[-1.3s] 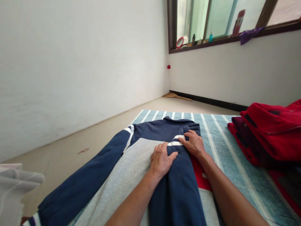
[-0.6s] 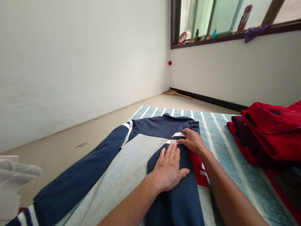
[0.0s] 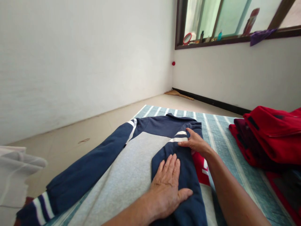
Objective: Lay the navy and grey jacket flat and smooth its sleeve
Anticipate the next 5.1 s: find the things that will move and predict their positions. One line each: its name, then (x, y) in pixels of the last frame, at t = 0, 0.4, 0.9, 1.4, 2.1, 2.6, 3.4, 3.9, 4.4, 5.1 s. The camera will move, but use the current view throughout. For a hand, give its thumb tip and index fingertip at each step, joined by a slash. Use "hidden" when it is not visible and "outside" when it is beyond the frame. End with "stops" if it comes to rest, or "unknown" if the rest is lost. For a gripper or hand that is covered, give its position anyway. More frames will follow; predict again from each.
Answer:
navy and grey jacket: (148, 167) (148, 169) (146, 167) (146, 164) (146, 163) (149, 158) (148, 153) (148, 154) (147, 159) (145, 184)
left hand: (190, 191)/(180, 161) (197, 202)/(183, 169) (198, 213)/(187, 179) (194, 211)/(186, 182) (191, 210)/(185, 183) (190, 143)/(186, 134) (188, 143)/(184, 135) (188, 142)/(184, 135) (189, 143)/(186, 135) outside
right hand: (178, 144)/(186, 129) (180, 149)/(188, 134) (181, 157)/(182, 147) (180, 154)/(180, 153) (180, 152)/(179, 152) (185, 147)/(182, 153) (185, 146)/(183, 152) unknown

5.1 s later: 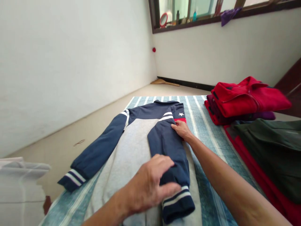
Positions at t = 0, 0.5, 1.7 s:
navy and grey jacket: (143, 154) (138, 167) (134, 170)
left hand: (179, 181)/(178, 164) (174, 203)/(179, 206) (168, 200)/(177, 202)
right hand: (172, 125)/(171, 127) (186, 203)/(179, 198) (182, 207)/(172, 204)

